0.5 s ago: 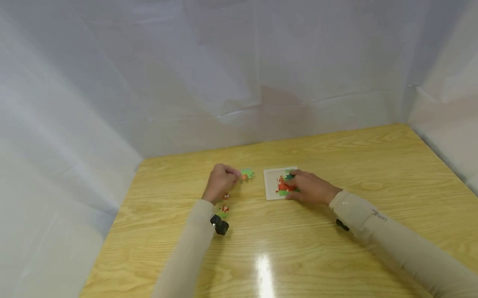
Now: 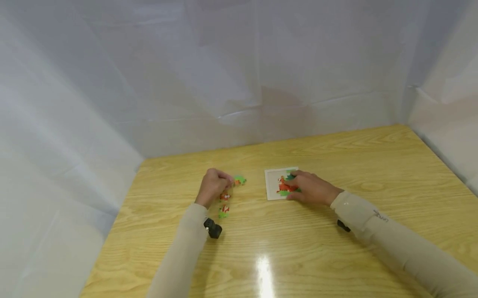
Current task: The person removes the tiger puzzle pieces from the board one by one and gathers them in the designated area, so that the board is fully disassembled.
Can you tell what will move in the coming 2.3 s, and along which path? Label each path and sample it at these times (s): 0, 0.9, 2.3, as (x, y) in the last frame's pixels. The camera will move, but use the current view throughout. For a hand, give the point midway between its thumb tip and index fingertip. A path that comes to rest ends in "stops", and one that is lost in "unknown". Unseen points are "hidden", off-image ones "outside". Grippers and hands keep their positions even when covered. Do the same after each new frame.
left hand: (225, 181) (227, 181) (272, 179)

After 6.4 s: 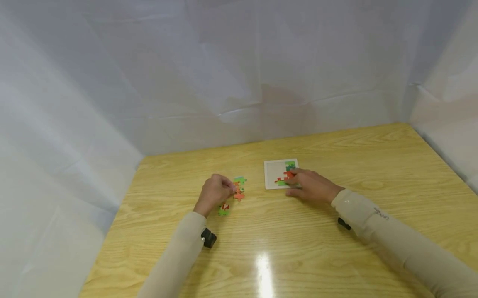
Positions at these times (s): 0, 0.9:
left hand: (230, 189) (246, 181)

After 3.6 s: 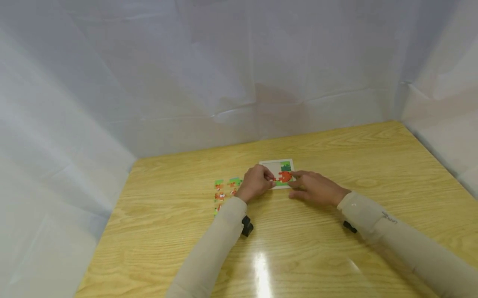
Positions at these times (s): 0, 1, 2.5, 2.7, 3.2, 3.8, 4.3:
tiger legs puzzle piece with grass: (278, 182) (277, 179) (237, 203) (235, 207) (236, 210) stops
left hand: (268, 180) (266, 175) (226, 199) (225, 202) (226, 204) (228, 203) (250, 185)

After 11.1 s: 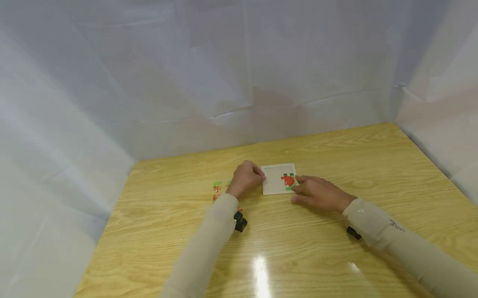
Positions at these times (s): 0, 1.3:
left hand: (258, 177) (277, 178)

